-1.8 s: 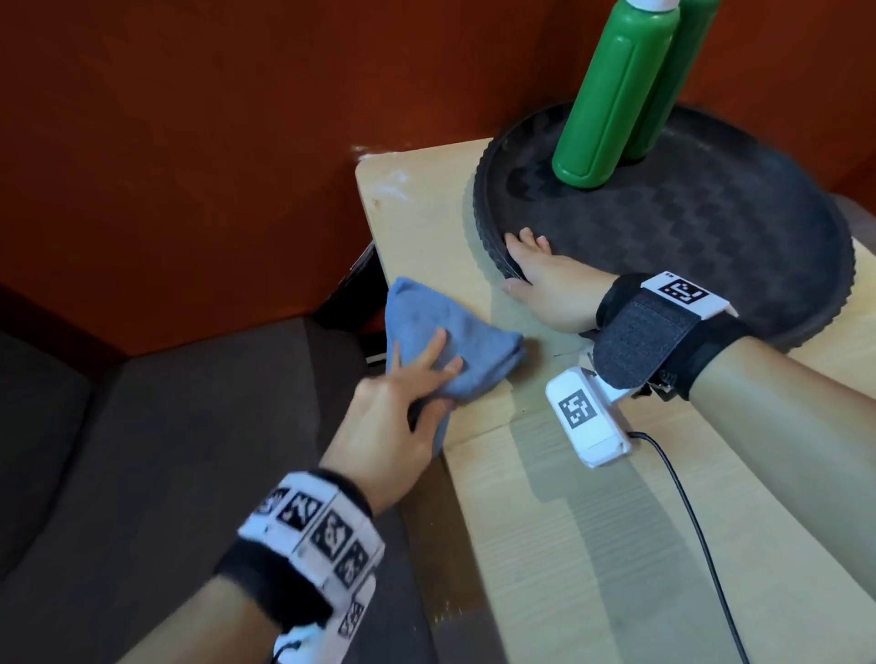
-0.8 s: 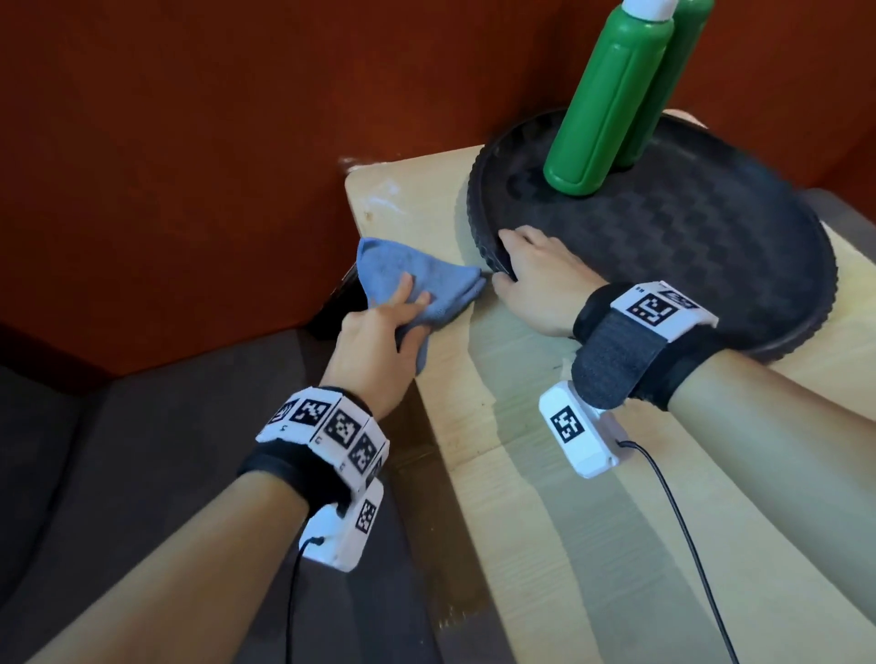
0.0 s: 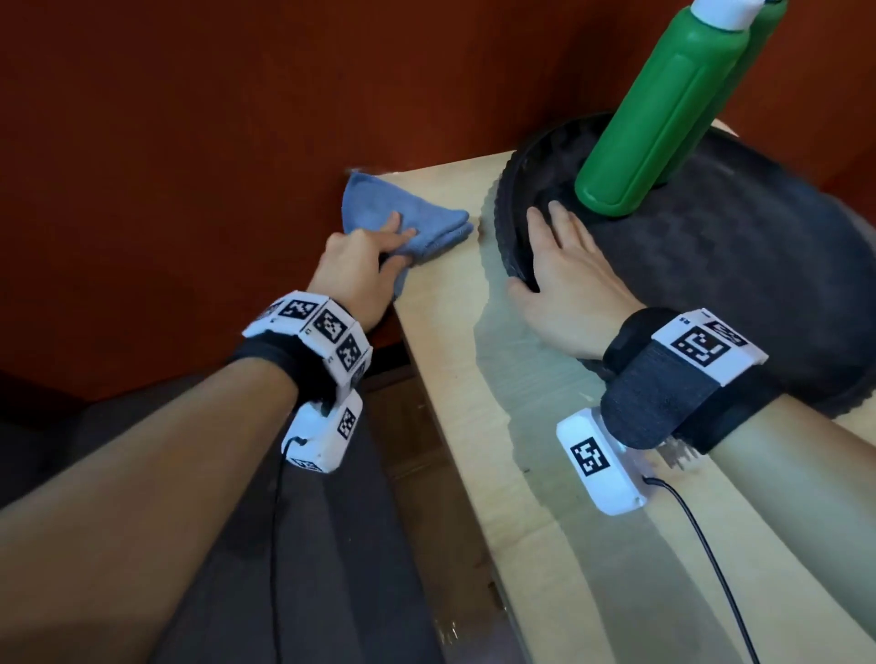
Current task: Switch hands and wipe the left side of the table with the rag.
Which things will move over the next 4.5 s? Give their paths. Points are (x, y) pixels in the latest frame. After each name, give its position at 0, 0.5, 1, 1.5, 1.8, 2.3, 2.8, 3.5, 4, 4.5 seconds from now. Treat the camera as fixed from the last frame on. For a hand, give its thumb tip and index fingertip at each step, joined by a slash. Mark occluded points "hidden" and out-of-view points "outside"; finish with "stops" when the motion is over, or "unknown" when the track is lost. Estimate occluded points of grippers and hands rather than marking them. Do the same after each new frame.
blue rag: (400, 223) (401, 195) (416, 165) (399, 208) (396, 204) (398, 224) (398, 218) (393, 202) (384, 204) (400, 243)
left hand: (404, 256)/(410, 224) (369, 177)/(375, 183) (396, 156)/(396, 161) (416, 227)/(434, 199) (423, 236)/(435, 198) (431, 253)/(440, 213) (432, 250)/(439, 206) (422, 228)/(430, 191) (397, 239)/(395, 204) (411, 286)/(411, 238)
right hand: (513, 276)/(535, 204) (509, 262)/(540, 199) (511, 260)/(544, 193) (499, 264)/(526, 206) (507, 272)/(534, 214) (510, 298)/(527, 234) (516, 297)/(527, 242) stops

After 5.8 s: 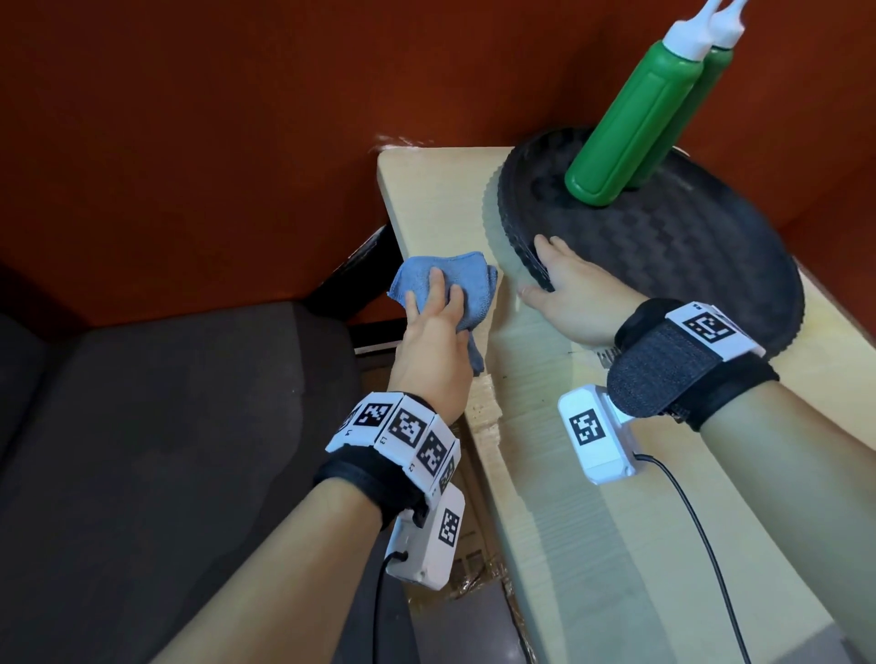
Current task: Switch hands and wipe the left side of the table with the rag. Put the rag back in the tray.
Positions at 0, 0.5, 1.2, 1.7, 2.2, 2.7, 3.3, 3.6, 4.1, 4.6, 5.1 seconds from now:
blue rag: (446, 290) (472, 355) (536, 520) outside outside outside outside outside outside outside outside
left hand: (458, 327)/(463, 285) (488, 398)/(493, 350) (557, 600)/(563, 518) (739, 580)/(756, 572) outside outside outside outside outside outside outside
right hand: (522, 285)/(541, 233) (557, 334)/(573, 276) (608, 466)/(612, 383) (867, 564)/(793, 478) outside outside outside outside outside outside outside

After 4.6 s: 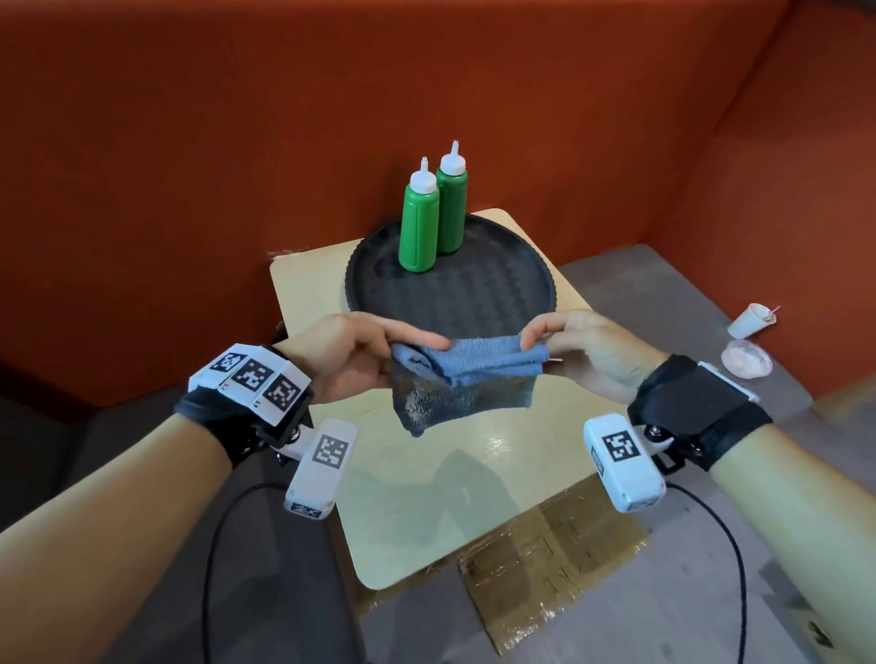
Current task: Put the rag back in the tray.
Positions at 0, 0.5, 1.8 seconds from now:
blue rag: (465, 376) (463, 413) (454, 284)
left hand: (391, 359)/(445, 352) (421, 414)/(443, 408) (435, 315)/(436, 286)
right hand: (532, 348)/(525, 351) (500, 409)/(502, 409) (491, 293)/(475, 288)

